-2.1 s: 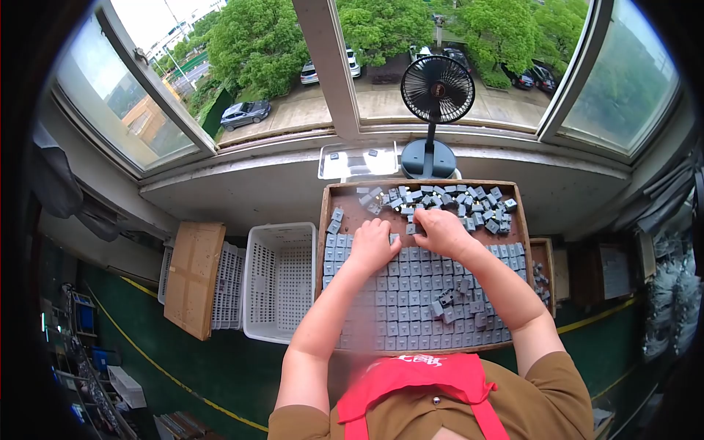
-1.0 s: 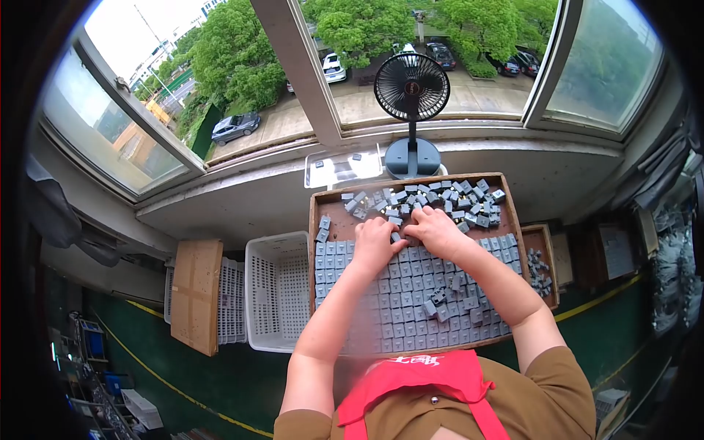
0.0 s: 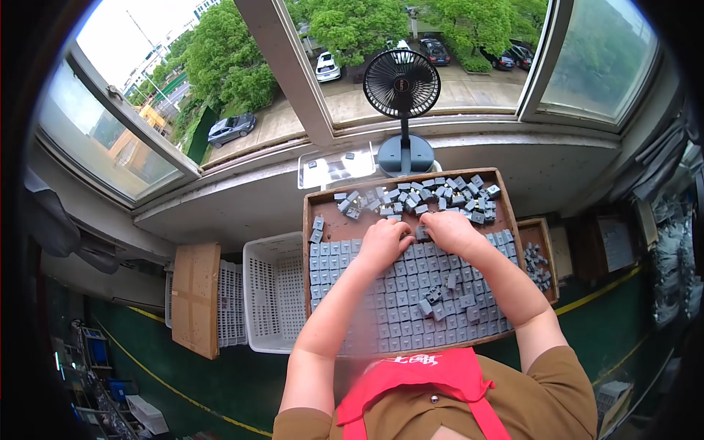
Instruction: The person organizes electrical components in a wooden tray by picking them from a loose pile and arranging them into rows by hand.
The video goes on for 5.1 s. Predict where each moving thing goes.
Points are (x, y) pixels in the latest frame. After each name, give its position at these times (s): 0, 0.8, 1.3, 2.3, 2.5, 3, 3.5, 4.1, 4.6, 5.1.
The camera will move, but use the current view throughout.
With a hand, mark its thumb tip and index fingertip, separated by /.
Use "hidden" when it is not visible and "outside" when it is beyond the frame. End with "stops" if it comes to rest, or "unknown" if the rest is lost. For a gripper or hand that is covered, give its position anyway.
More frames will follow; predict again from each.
small gray relay: (421, 232) (403, 237) (409, 236) hidden hidden hidden hidden hidden hidden hidden
small gray relay: hidden hidden hidden hidden hidden (436, 216) (427, 234) (442, 229) hidden hidden
left hand: (411, 239)/(406, 231) (390, 244)/(388, 230) (403, 239)/(399, 229) (427, 231)/(423, 215) (428, 234)/(419, 222) (417, 236)/(411, 228) (417, 237)/(411, 229) (435, 235)/(426, 223) (447, 229)/(440, 218) (453, 227)/(453, 220)
right hand: (429, 232)/(428, 226) (415, 233)/(407, 226) (418, 240)/(416, 230) (443, 236)/(449, 220) (439, 229)/(445, 214) (438, 219)/(443, 209) (436, 227)/(441, 227) (445, 228)/(453, 220) (460, 229)/(469, 221) (462, 227)/(475, 224)

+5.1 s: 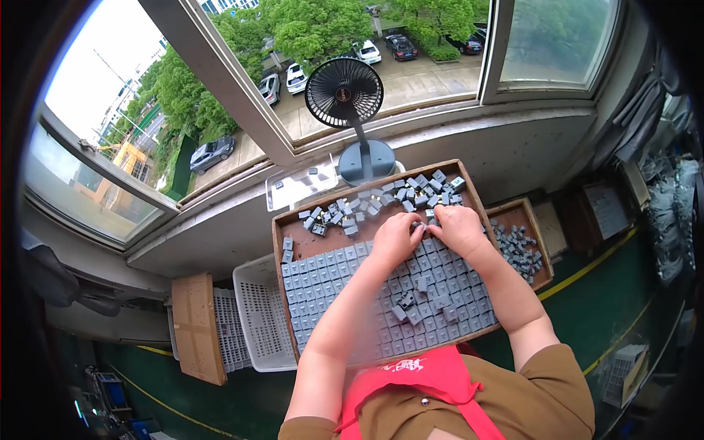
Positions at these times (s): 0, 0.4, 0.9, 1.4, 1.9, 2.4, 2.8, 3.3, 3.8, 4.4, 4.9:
small gray relay: hidden hidden hidden hidden hidden hidden hidden (463, 186) (481, 196) (484, 206) (487, 203)
small gray relay: hidden hidden hidden hidden hidden hidden hidden hidden (457, 198) (461, 208) (466, 219)
left hand: (418, 228)/(418, 221) (429, 234)/(423, 223) (438, 229)/(427, 218) (448, 224)/(438, 213) (446, 231)/(434, 219) (456, 225)/(445, 212) (461, 227)/(450, 211) (465, 218)/(459, 208) (449, 190)/(457, 199) (463, 206)/(461, 204) (467, 221)/(457, 215)
right hand: (429, 227)/(442, 221) (434, 215)/(433, 212) (453, 212)/(458, 209) (459, 214)/(461, 206) (460, 217)/(464, 204) (461, 199)/(461, 197) (464, 199)/(466, 196) (464, 189)/(461, 176) (473, 201)/(468, 186) (475, 213)/(476, 197) (475, 207)/(480, 198)

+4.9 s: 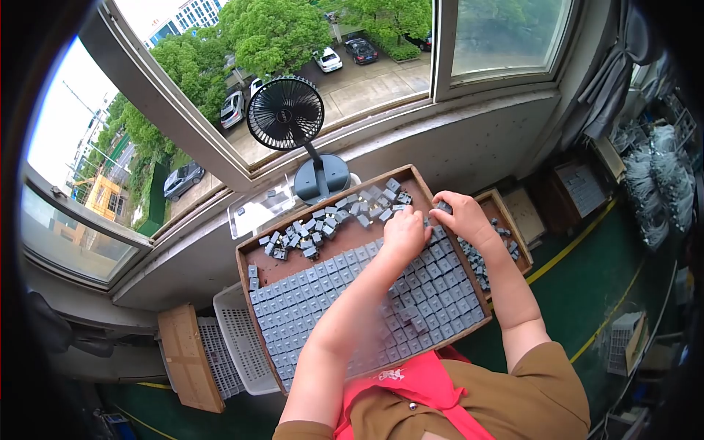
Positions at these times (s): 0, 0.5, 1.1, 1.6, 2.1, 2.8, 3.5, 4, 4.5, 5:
left hand: (428, 226)/(416, 221) (426, 232)/(415, 227) (277, 249)/(272, 243) (260, 271)/(264, 267) (260, 280)/(258, 274) (268, 280)/(261, 272) (273, 270)/(269, 263) (300, 263)/(292, 249) (288, 264)/(286, 259) (291, 267)/(288, 262)
right hand: (432, 213)/(437, 202) (417, 210)/(431, 209) (348, 239)/(350, 234) (286, 259)/(284, 247) (277, 271)/(274, 266) (271, 255)/(269, 249) (298, 237)/(286, 236) (318, 255)/(315, 245) (304, 252)/(302, 249) (297, 242)/(294, 238)

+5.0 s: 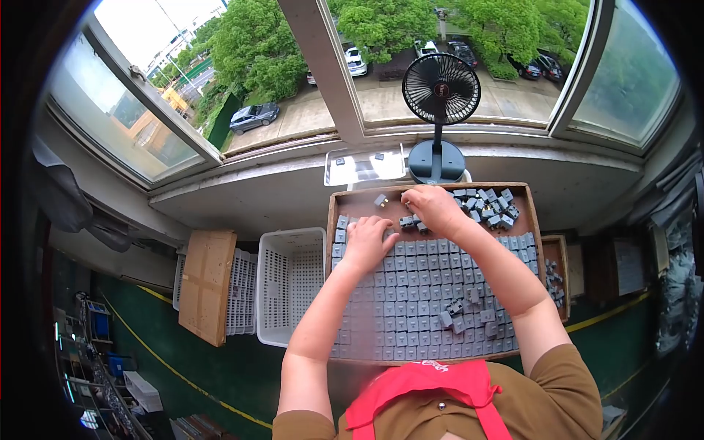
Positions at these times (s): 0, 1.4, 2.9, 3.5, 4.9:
left hand: (389, 233)/(387, 227) (402, 226)/(399, 219) (413, 230)/(407, 223) (426, 234)/(420, 221) (453, 232)/(446, 221)
right hand: (409, 212)/(406, 207) (436, 228)/(432, 226) (427, 231)/(434, 225) (462, 227)/(464, 217) (468, 223)/(468, 213)

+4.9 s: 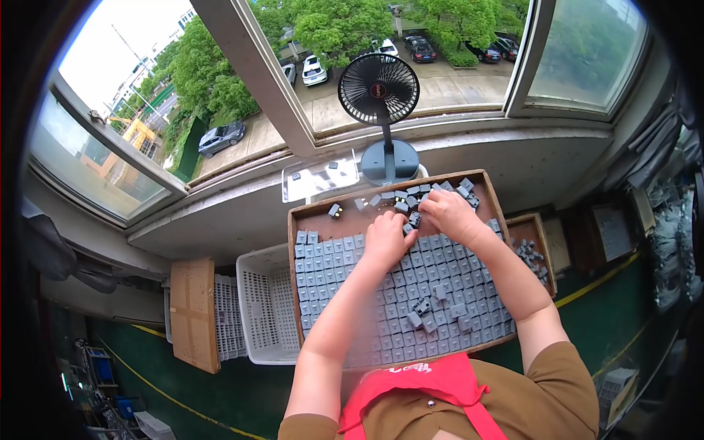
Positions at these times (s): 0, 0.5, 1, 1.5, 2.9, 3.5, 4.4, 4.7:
left hand: (411, 231)/(403, 220) (403, 233)/(395, 226) (411, 227)/(406, 213) (422, 219)/(416, 208) (429, 219)/(421, 220) (430, 214)/(426, 213) (447, 229)/(438, 213) (439, 234)/(434, 217)
right hand: (425, 219)/(424, 210) (425, 227)/(423, 219) (431, 204)/(426, 197) (450, 217)/(451, 204) (456, 220)/(454, 211) (457, 218)/(456, 210) (454, 209)/(452, 199) (457, 211)/(457, 201)

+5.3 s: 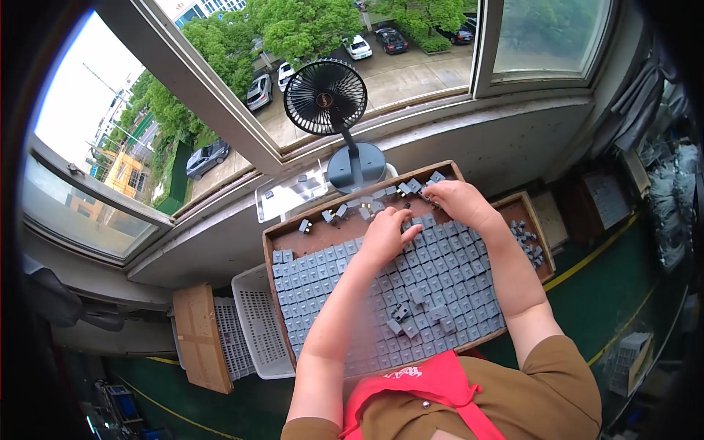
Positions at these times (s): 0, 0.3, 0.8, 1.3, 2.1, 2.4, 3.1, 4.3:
small gray relay: hidden (436, 201) (449, 203) (446, 213) hidden hidden hidden hidden
left hand: (418, 228)/(411, 213) (429, 224)/(417, 214) (439, 218)/(438, 202) (449, 217)/(438, 207) (455, 214)/(446, 201) (454, 214)/(445, 204) (453, 218)/(443, 206) (310, 233)/(307, 227)
right hand: (435, 200)/(428, 196) (439, 206)/(443, 198) (455, 207)/(455, 200) (446, 197)/(450, 188) (444, 185)/(449, 177) (443, 185)/(448, 175) (467, 199)/(461, 198) (332, 225)/(338, 211)

